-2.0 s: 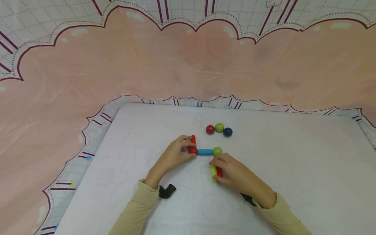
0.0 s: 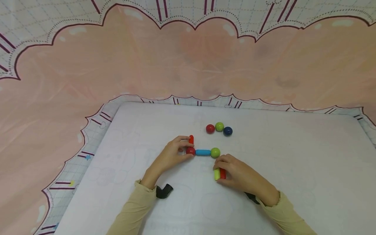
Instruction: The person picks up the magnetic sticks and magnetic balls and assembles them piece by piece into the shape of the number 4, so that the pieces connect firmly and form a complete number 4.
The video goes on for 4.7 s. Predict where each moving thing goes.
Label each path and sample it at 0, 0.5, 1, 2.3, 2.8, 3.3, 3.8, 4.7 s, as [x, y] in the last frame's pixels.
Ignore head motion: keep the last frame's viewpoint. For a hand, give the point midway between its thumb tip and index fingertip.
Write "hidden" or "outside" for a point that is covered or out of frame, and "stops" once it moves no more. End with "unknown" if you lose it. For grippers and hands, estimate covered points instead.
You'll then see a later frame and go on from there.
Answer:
yellow-green magnetic stick: [217, 174] [217, 173] [217, 171] [217, 162] [216, 160] [219, 160] [220, 156] [218, 148]
right hand: [212, 176] [213, 175] [212, 173] [211, 165] [211, 163] [212, 160] [213, 156] [212, 145]

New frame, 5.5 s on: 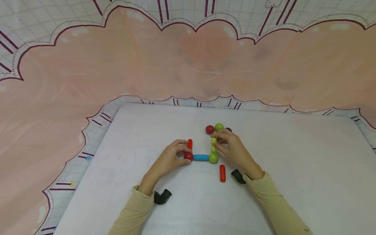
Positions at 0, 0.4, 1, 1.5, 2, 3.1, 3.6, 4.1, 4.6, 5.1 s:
right hand: [208, 142] [207, 142] [208, 145] [208, 145] [208, 144] [207, 133] stops

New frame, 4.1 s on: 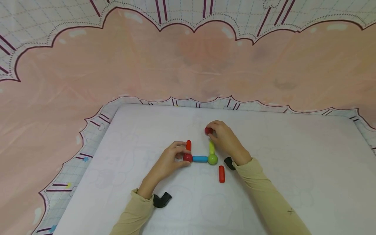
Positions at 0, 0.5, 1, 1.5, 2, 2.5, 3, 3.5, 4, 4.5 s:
red magnetic ball: [209, 131] [209, 132] [209, 133] [207, 134] [207, 133] [202, 133] [197, 134] [196, 136] [193, 135] [191, 137]
right hand: [204, 132] [204, 132] [204, 134] [202, 134] [201, 134] [197, 132] [192, 133] [190, 133] [187, 133] [185, 136]

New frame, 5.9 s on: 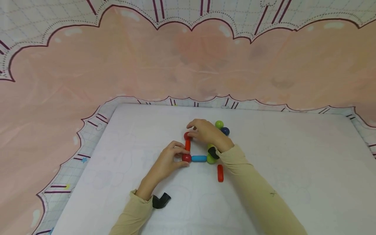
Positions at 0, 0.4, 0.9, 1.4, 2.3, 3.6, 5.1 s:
dark blue magnetic ball: [225, 131] hidden hidden hidden [225, 131] [225, 134] [211, 136]
left hand: [185, 159] [184, 158] [186, 157] [195, 157] [203, 161] [208, 158] [208, 159]
right hand: [183, 132] [190, 130] [197, 129] [206, 129] [215, 133] [219, 134] [204, 136]

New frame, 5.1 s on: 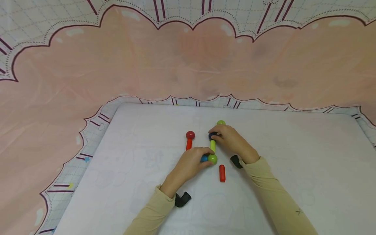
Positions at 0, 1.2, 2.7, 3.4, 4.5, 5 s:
right hand: [206, 136] [205, 135] [217, 151] [216, 164] [217, 173] [214, 171]

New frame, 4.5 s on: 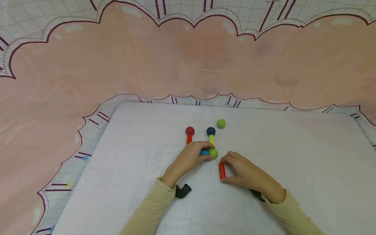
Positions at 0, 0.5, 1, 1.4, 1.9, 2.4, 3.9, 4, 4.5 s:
red magnetic stick: [222, 171] [219, 169] [217, 166] stops
right hand: [217, 172] [214, 170] [211, 168] [211, 168] [210, 167] [210, 167] [218, 147] [218, 145] [217, 134]

